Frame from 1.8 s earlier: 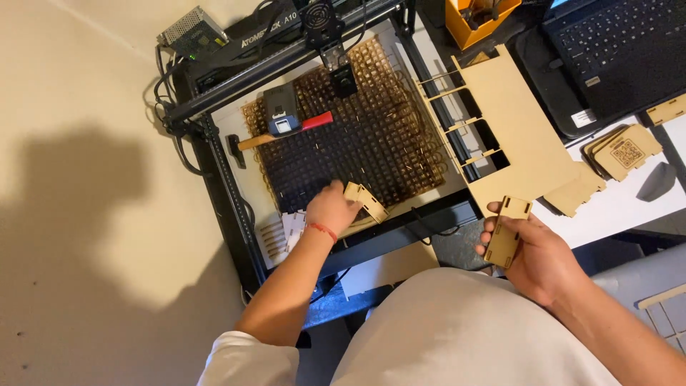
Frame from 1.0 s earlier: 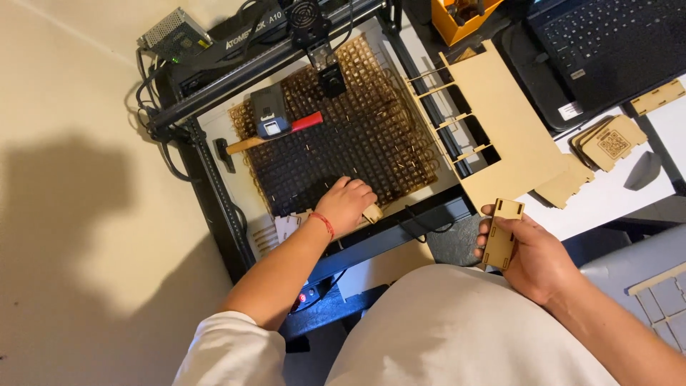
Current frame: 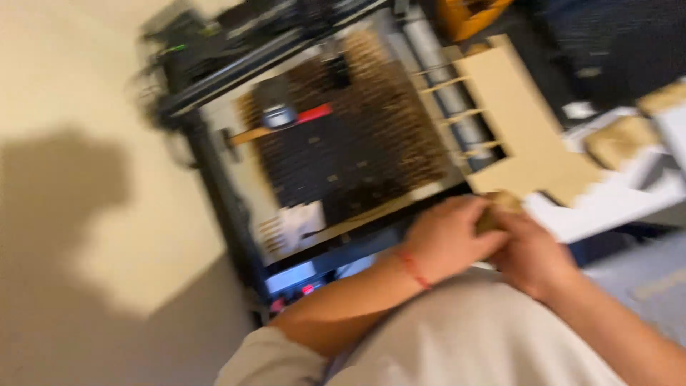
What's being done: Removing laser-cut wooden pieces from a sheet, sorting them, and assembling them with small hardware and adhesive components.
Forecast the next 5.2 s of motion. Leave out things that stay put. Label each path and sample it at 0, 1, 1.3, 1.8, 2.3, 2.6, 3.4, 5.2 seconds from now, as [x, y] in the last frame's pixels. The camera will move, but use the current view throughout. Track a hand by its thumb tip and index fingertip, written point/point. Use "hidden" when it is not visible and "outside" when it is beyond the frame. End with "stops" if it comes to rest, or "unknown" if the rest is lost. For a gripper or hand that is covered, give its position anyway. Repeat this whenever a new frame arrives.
stack of slotted wooden strips: [499, 208] [537, 221] [605, 199] outside outside outside outside outside
slotted wooden strip: [426, 192] [326, 210] [509, 198] hidden hidden hidden hidden hidden
left hand: [501, 233]/[492, 203] [336, 213]/[320, 205] [532, 219]/[529, 195] outside outside outside outside [503, 320]/[493, 297]
right hand: [489, 203]/[478, 211] [504, 207]/[499, 202] [546, 189]/[517, 192] outside outside outside outside outside

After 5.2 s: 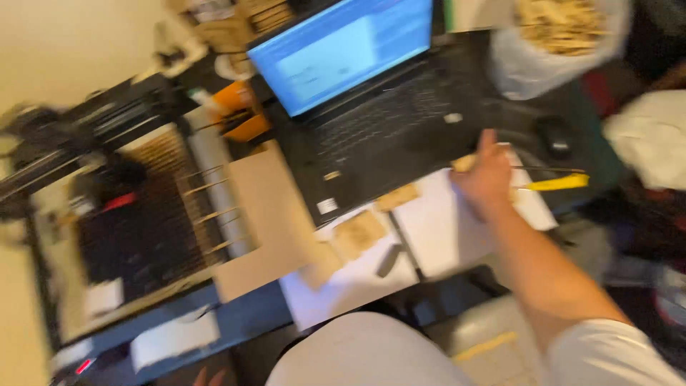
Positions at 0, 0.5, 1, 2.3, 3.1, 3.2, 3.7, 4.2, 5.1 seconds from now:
stack of slotted wooden strips: [467, 163] hidden hidden [437, 165] hidden hidden hidden hidden hidden
flat notched wooden panel: [104, 296] [104, 296] [109, 282] [370, 266] hidden hidden hidden hidden hidden
left hand: outside/[227, 374] [124, 384]/[109, 363] [103, 300]/[104, 275] [261, 302]/[272, 296] [127, 333]/[130, 324] [112, 322]/[119, 313] [161, 197]/[168, 190] [180, 189]/[188, 186] [165, 188]/[170, 182]

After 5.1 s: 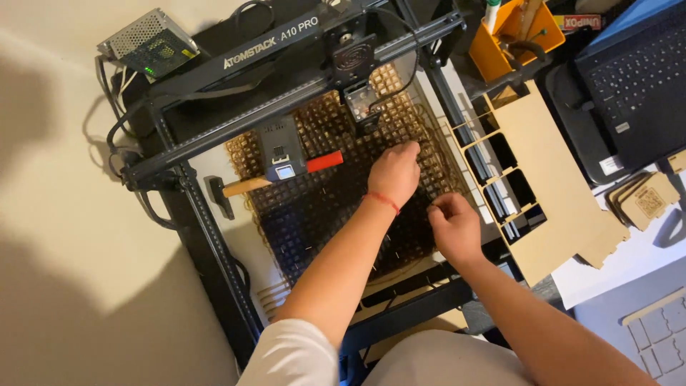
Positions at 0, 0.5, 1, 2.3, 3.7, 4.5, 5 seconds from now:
left hand: [411, 164]/[413, 155] [336, 196]/[336, 203] [356, 178]/[354, 176] [380, 225]/[376, 226] [369, 192]/[365, 188] [452, 226]/[443, 223] [491, 314]/[485, 308]
right hand: [435, 209]/[435, 205] [385, 169]/[376, 160] [375, 165]/[374, 162] [454, 231]/[447, 228] [430, 233]/[420, 241] [483, 298]/[477, 308] [472, 284]/[455, 285]

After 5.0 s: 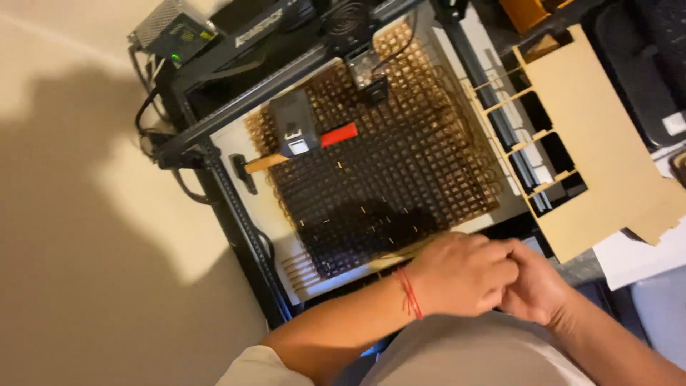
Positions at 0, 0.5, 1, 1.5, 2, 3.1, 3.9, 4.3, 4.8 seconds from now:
handful of small charred wood offcuts: hidden [473, 265] [473, 254] [472, 269] [480, 253] [477, 259] [483, 265] [473, 276] [485, 272]
left hand: [501, 284]/[496, 278] [339, 175]/[336, 162] [360, 170]/[361, 172] [407, 218]/[405, 207] [411, 222]/[408, 212] [457, 255]/[454, 246] [419, 233]/[418, 227] [461, 285]/[462, 282] [304, 227]/[300, 221]
right hand: [492, 254]/[473, 256] [471, 254]/[464, 263] [480, 242]/[456, 248] [473, 252]/[452, 262] [485, 237]/[459, 241] [479, 241]/[455, 245] [486, 250]/[460, 256] [471, 259]/[455, 271] [479, 251]/[459, 255]

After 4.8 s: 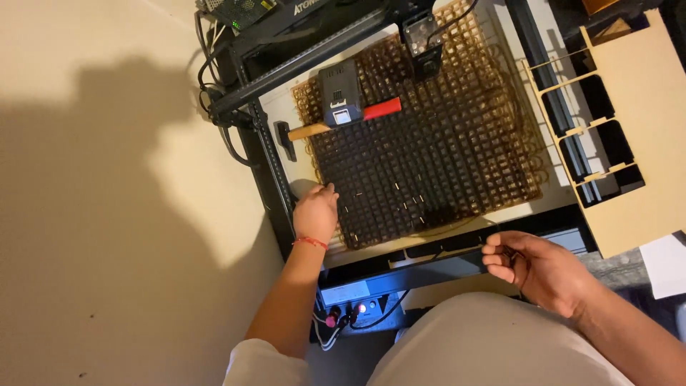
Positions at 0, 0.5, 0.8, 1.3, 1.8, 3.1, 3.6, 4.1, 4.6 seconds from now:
left hand: [334, 196]/[331, 190] [343, 199]/[352, 195] [357, 195]/[351, 203] [355, 195]/[349, 205] [349, 192]/[353, 197] [363, 194]/[355, 197] [499, 276]/[494, 274] [404, 191]/[402, 178] [400, 188]/[398, 186]
right hand: [510, 236]/[488, 239] [508, 239]/[489, 242] [510, 239]/[488, 241] [511, 238]/[490, 241] [510, 240]/[490, 244] [506, 241]/[481, 241] [492, 246]/[468, 255] [514, 240]/[488, 242] [516, 240]/[486, 241]

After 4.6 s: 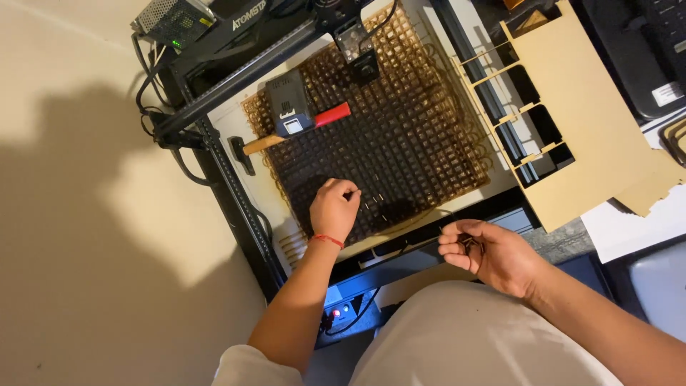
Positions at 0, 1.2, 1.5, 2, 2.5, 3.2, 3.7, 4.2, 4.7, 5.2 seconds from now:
handful of small charred wood offcuts: [469, 243] [466, 258] [465, 262] [467, 254] [468, 253] [468, 255] [468, 257] [468, 253] stops
left hand: [358, 192]/[356, 190] [469, 275]/[467, 270] [461, 254]/[460, 237] [375, 205]/[372, 200] [375, 200]/[374, 195] [471, 272]/[471, 271] [381, 218]/[376, 208] [382, 219]/[381, 218] [365, 211]/[361, 201] [319, 200]/[315, 198]
right hand: [468, 228]/[442, 233] [454, 240]/[434, 246] [454, 243]/[441, 252] [461, 236]/[438, 246] [463, 237]/[438, 243] [458, 245]/[438, 248] [463, 239]/[439, 250] [466, 234]/[442, 243] [466, 236]/[442, 243] [471, 236]/[447, 243]

